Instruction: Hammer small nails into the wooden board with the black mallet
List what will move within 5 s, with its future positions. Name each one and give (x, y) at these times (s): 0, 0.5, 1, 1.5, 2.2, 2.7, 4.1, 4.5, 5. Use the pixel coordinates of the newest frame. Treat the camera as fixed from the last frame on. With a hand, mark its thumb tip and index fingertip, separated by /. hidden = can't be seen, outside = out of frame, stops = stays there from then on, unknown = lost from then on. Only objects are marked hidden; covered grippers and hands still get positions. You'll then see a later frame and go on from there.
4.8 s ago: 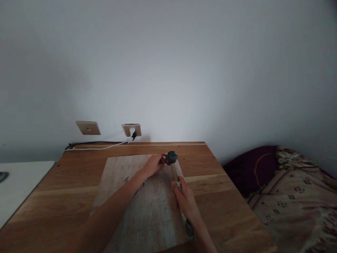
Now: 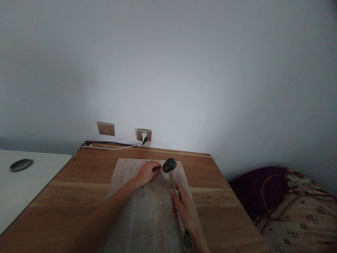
black mallet with wooden handle: (175, 190) (173, 189) (170, 191) (177, 196) (167, 187) (166, 190) (158, 188) (164, 192) (160, 191)
left hand: (158, 170)/(161, 170) (157, 170)/(162, 162) (148, 188)/(151, 189) (151, 169)/(155, 169) (151, 171)/(157, 163) (142, 188)/(144, 191) (140, 193)/(141, 190) (146, 190)/(147, 192) (141, 170)/(145, 169)
right hand: (170, 188)/(171, 195) (168, 187)/(166, 190) (164, 189)/(163, 193) (172, 194)/(170, 198) (163, 187)/(160, 189) (161, 189)/(160, 192) (151, 188)/(152, 191) (159, 191)/(158, 192) (155, 191)/(154, 193)

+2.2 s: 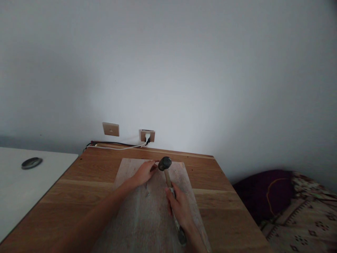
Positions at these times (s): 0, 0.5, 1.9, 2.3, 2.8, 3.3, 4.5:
black mallet with wooden handle: (171, 188) (170, 191) (162, 188) (168, 192) (163, 191) (155, 188) (157, 188)
left hand: (155, 171)/(161, 163) (145, 187)/(147, 191) (144, 193)/(145, 190) (149, 190)/(151, 191) (145, 170)/(148, 170) (141, 172)/(147, 163) (139, 170)/(143, 170)
right hand: (166, 187)/(164, 189) (165, 189)/(163, 192) (155, 188)/(155, 191) (163, 191)/(161, 192) (159, 190)/(157, 193) (150, 187)/(149, 190) (151, 189)/(151, 192)

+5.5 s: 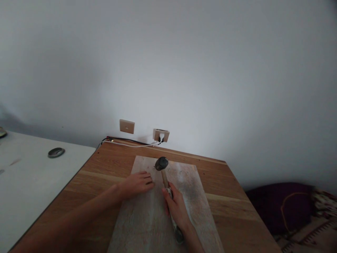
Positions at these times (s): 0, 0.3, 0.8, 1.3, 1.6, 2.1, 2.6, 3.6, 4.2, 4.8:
black mallet with wooden handle: (167, 187) (167, 187) (165, 187) (160, 185) (164, 194) (170, 213) (182, 219) stops
left hand: (150, 186)/(152, 187) (146, 165)/(151, 165) (147, 168)/(150, 167) (147, 169)/(150, 159) (142, 156)/(139, 151) (153, 186)/(153, 174) (177, 231)/(170, 201) (178, 224)/(161, 210) (164, 220)/(154, 203) (155, 213)/(158, 203)
right hand: (163, 187)/(161, 187) (162, 187)/(160, 189) (161, 186)/(159, 188) (155, 184)/(153, 184) (161, 193)/(158, 192) (173, 211)/(169, 213) (195, 233)/(190, 230) (187, 219)/(181, 226) (188, 210)/(185, 207) (192, 215)/(185, 220)

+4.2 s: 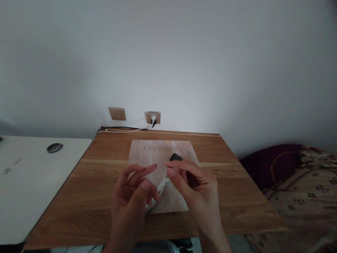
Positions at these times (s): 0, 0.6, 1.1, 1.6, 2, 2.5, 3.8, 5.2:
left hand: (148, 180)/(140, 171) (138, 175)/(142, 169) (139, 169)/(149, 162) (155, 176)/(160, 165) (148, 181)/(159, 165) (145, 165)/(146, 159) (147, 181)/(155, 178) (148, 176)/(161, 169)
right hand: (168, 170)/(165, 168) (179, 177)/(175, 182) (179, 178)/(176, 170) (161, 181)/(159, 165) (171, 171)/(163, 157) (165, 181)/(160, 164) (168, 186)/(160, 176) (171, 186)/(163, 178)

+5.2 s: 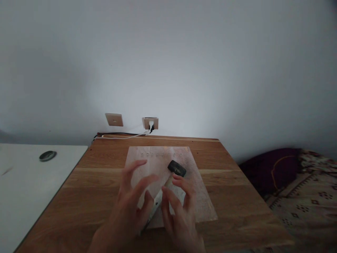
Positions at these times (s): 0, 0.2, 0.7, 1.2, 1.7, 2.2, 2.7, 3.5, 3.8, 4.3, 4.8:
pale wooden board: (161, 180) (161, 180) (161, 180) (161, 180) (161, 180) (161, 180) (161, 180) (169, 179) (196, 174) (205, 174) (164, 178)
left hand: (145, 189)/(158, 181) (144, 186)/(154, 180) (166, 208)/(172, 211) (168, 203)/(171, 206) (165, 205)/(174, 206) (163, 208)/(169, 208) (137, 195)/(143, 191) (130, 207)/(133, 191) (164, 202)/(170, 184) (182, 203)/(187, 190) (125, 198)/(131, 192)
right hand: (169, 199)/(161, 191) (173, 196)/(164, 187) (178, 201)/(169, 204) (176, 205)/(166, 207) (172, 210)/(163, 201) (170, 215)/(161, 204) (194, 201)/(189, 194) (211, 205)/(213, 191) (243, 204)/(236, 194) (259, 208)/(245, 196) (214, 197)/(210, 188)

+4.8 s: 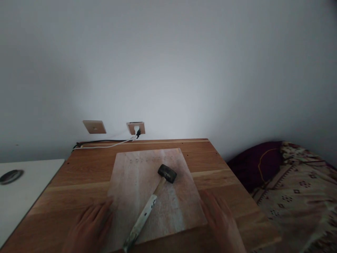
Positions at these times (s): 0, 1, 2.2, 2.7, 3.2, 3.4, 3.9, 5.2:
pale wooden board: (152, 188) (142, 190) stops
left hand: (107, 217)/(115, 209) (130, 162)/(133, 163) (132, 157)/(133, 159) (128, 150)/(129, 150) (135, 158)/(138, 161) (137, 162)/(140, 164) (128, 153)/(125, 160) (112, 205)/(116, 193)
right hand: (203, 203)/(200, 193) (160, 153)/(157, 155) (144, 158)/(142, 161) (143, 158)/(141, 162) (143, 158)/(142, 161) (144, 153)/(143, 156) (144, 159)/(143, 164) (198, 188)/(197, 182)

